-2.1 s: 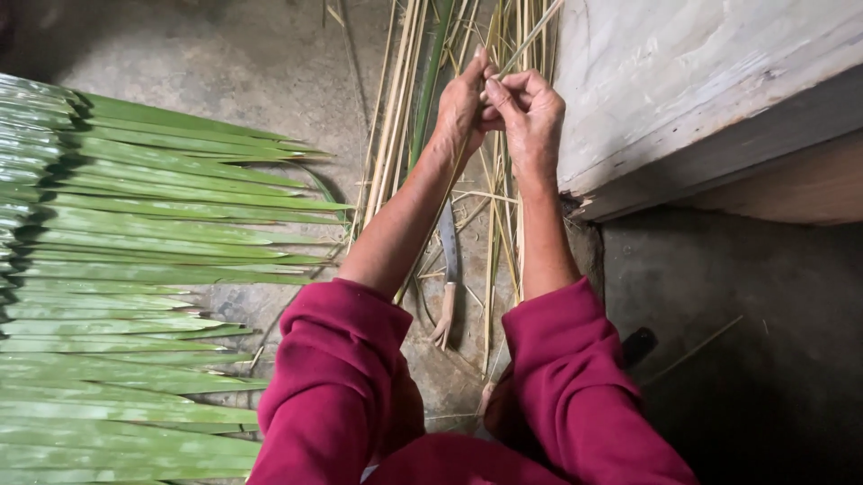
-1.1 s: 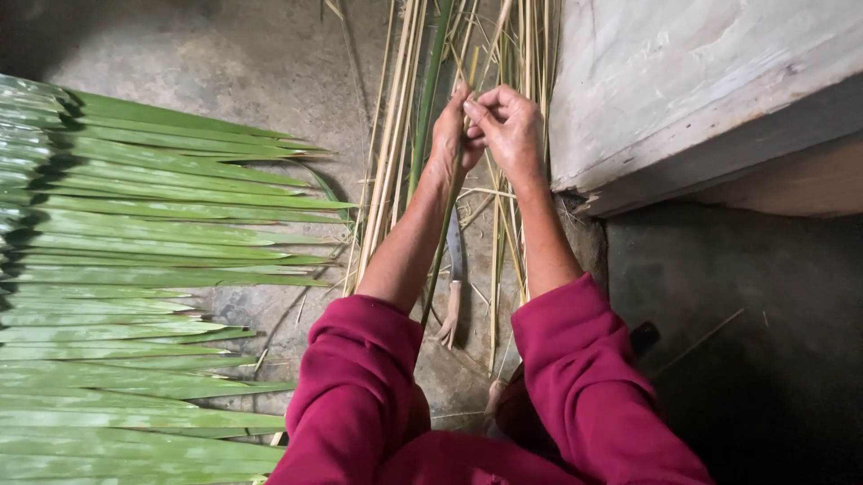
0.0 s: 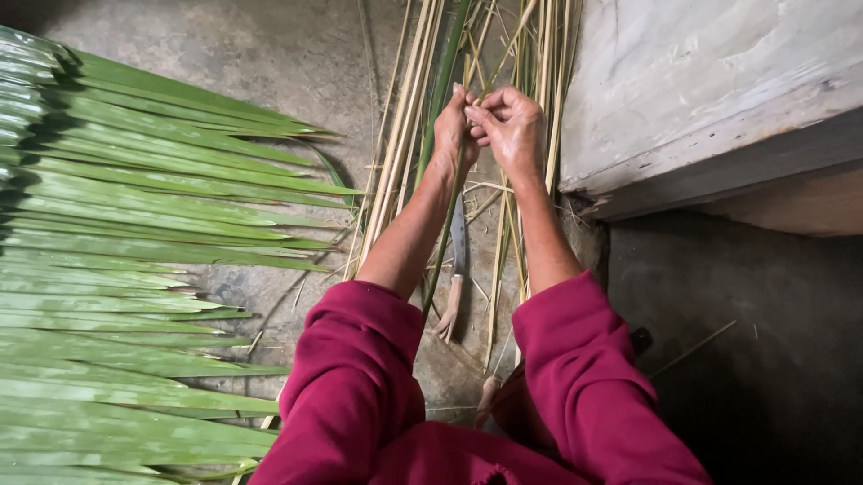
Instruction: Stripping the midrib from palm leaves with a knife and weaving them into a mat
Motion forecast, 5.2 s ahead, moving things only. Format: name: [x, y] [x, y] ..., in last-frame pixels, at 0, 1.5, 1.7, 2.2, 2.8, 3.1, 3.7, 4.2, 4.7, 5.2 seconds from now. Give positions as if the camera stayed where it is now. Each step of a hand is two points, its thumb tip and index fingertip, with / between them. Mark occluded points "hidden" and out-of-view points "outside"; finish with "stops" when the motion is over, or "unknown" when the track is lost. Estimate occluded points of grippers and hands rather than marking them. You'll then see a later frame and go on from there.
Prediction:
left hand: [454, 85]/[467, 102] [457, 83]/[477, 98] [455, 86]/[475, 102] [451, 85]/[469, 98] [474, 74]/[494, 84] [473, 82]/[498, 95] [459, 85]/[486, 94] [461, 82]/[477, 97] [461, 75]/[479, 97] [478, 72]/[492, 96]
right hand: [469, 113]/[480, 110] [487, 97]/[489, 103] [487, 99]/[491, 102] [483, 105]/[490, 104] [480, 115]/[485, 110] [487, 105]/[497, 101] [488, 103]/[492, 101] [486, 105]/[493, 105] [478, 120]/[485, 114] [490, 104]/[491, 105]

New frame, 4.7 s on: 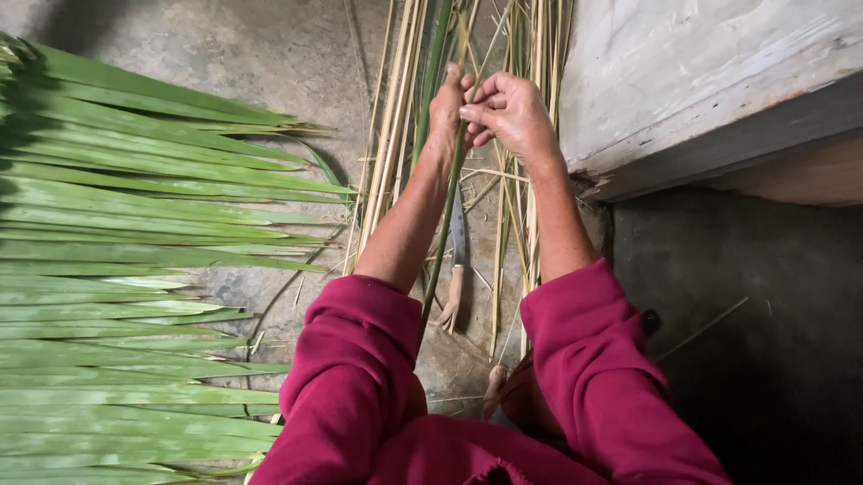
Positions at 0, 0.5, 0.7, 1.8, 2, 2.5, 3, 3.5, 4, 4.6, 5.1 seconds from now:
left hand: [448, 66]/[467, 87] [465, 62]/[480, 85] [459, 67]/[481, 82] [439, 76]/[457, 84] [434, 71]/[447, 84] [475, 51]/[499, 80] [456, 63]/[476, 84] [439, 70]/[455, 90] [439, 67]/[452, 91] [439, 73]/[449, 85] [471, 58]/[503, 79]
right hand: [466, 110]/[473, 104] [478, 93]/[479, 94] [475, 92]/[479, 95] [468, 152]/[471, 64] [461, 150]/[470, 51] [484, 97]/[489, 83] [470, 140]/[470, 90] [467, 141]/[469, 88] [475, 105]/[486, 95] [476, 114]/[486, 104] [488, 90]/[495, 83]

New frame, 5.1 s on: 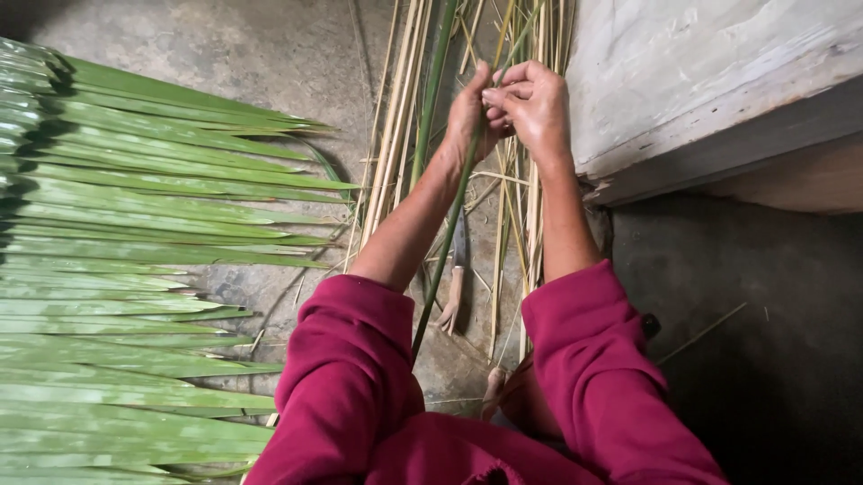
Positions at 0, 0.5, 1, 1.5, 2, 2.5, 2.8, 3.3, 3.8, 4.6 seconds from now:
long green bamboo strip: [477, 129] [474, 129] [476, 130] [476, 131] [470, 133] [475, 135] [469, 139] [485, 132] [492, 119] [498, 122]
left hand: [476, 60]/[507, 82] [476, 72]/[493, 87] [474, 71]/[495, 88] [469, 72]/[474, 96] [464, 75]/[484, 82] [458, 82]/[478, 88] [454, 75]/[466, 93] [490, 63]/[507, 84] [484, 64]/[491, 91] [483, 63]/[504, 86]
right hand: [492, 93]/[499, 85] [488, 90]/[496, 91] [489, 89]/[500, 91] [493, 87]/[504, 87] [481, 106]/[481, 106] [481, 109]/[488, 109] [474, 123]/[477, 119] [496, 87]/[497, 86] [505, 85]/[508, 87] [509, 93]/[513, 87]

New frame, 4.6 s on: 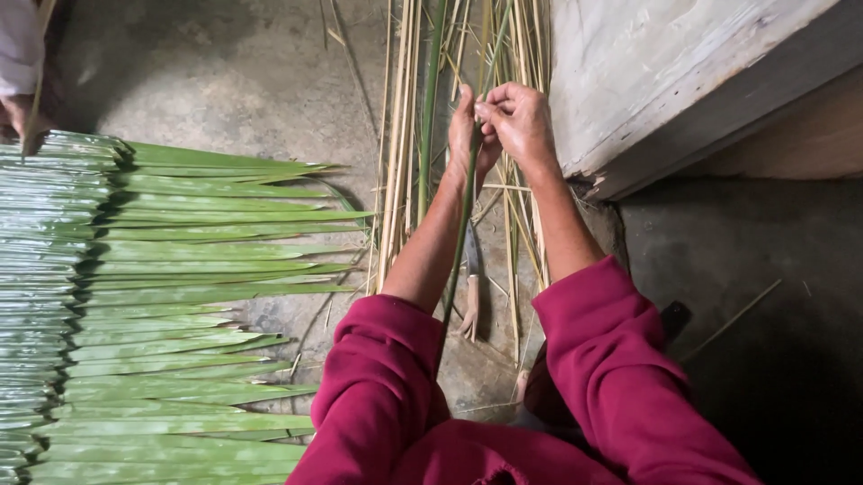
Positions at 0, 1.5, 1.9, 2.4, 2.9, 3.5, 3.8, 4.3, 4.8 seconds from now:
long green bamboo strip: [477, 139] [467, 150] [466, 153] [467, 156] [474, 146] [477, 145] [476, 146] [470, 145] [468, 146]
left hand: [456, 87]/[479, 105] [434, 101]/[452, 118] [435, 101]/[457, 116] [434, 102]/[450, 116] [471, 81]/[485, 107] [462, 95]/[479, 105] [461, 99]/[486, 100] [449, 96]/[460, 110] [444, 97]/[455, 116]
right hand: [483, 110]/[486, 105] [473, 128]/[484, 119] [469, 135]/[474, 126] [475, 140]/[480, 130] [465, 121]/[471, 123] [474, 112]/[483, 116] [478, 110]/[485, 113] [472, 128]/[478, 128] [472, 122]/[480, 124]

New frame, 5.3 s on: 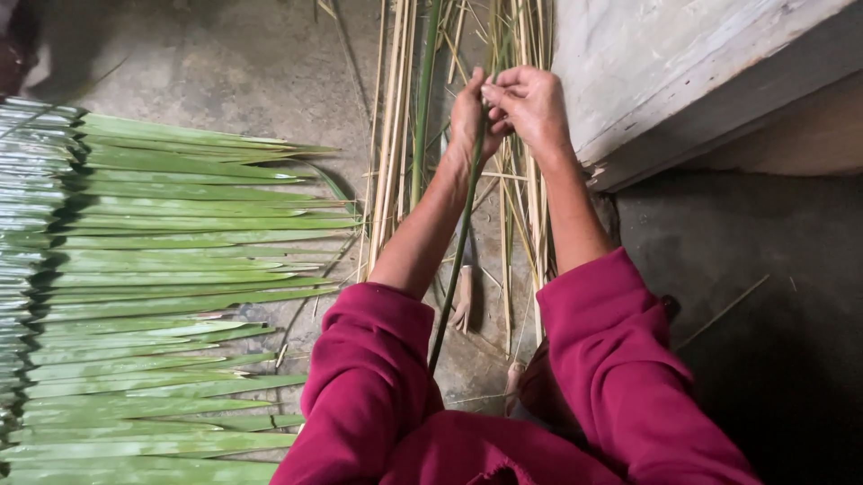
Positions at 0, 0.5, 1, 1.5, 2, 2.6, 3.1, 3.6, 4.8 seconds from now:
left hand: [477, 67]/[496, 84] [468, 79]/[483, 93] [459, 86]/[476, 88] [453, 87]/[469, 91] [475, 69]/[488, 88] [462, 79]/[480, 83] [457, 81]/[476, 81] [462, 71]/[485, 83] [468, 88]/[476, 77]
right hand: [490, 92]/[493, 87] [486, 95]/[489, 96] [481, 107]/[484, 107] [480, 108]/[481, 109] [483, 105]/[484, 100] [485, 95]/[483, 95] [481, 109]/[480, 108] [472, 118]/[475, 113] [476, 102]/[480, 95]

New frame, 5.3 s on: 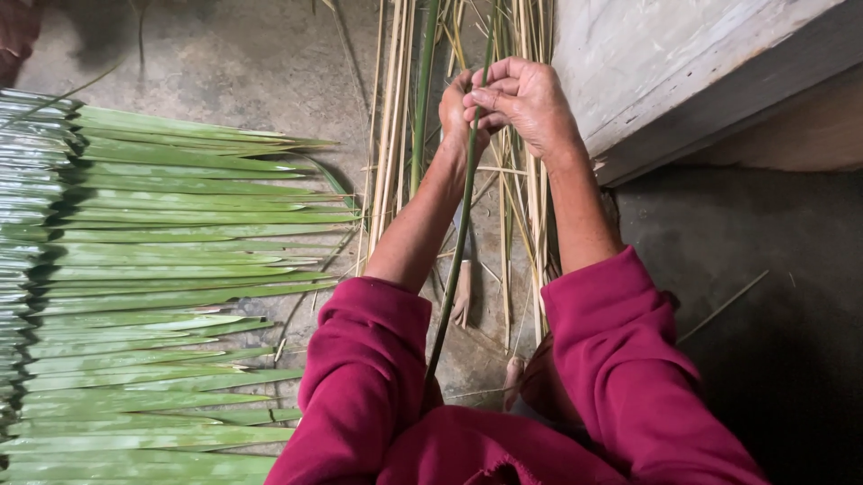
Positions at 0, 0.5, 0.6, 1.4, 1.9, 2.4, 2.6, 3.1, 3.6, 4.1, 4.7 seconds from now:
left hand: [467, 84]/[479, 70] [457, 85]/[466, 75] [452, 81]/[462, 75] [458, 63]/[468, 69] [478, 76]/[497, 64] [456, 78]/[469, 85] [457, 79]/[467, 85] [460, 82]/[467, 70] [488, 48]/[500, 69] [467, 68]/[478, 79] [451, 72]/[470, 70]
right hand: [475, 95]/[477, 81] [470, 108]/[473, 85] [469, 113]/[472, 92] [464, 115]/[468, 104] [483, 93]/[483, 80] [483, 119]/[474, 83] [482, 113]/[480, 75] [473, 112]/[473, 84] [486, 98]/[488, 68] [483, 100]/[485, 92] [481, 147]/[474, 82]

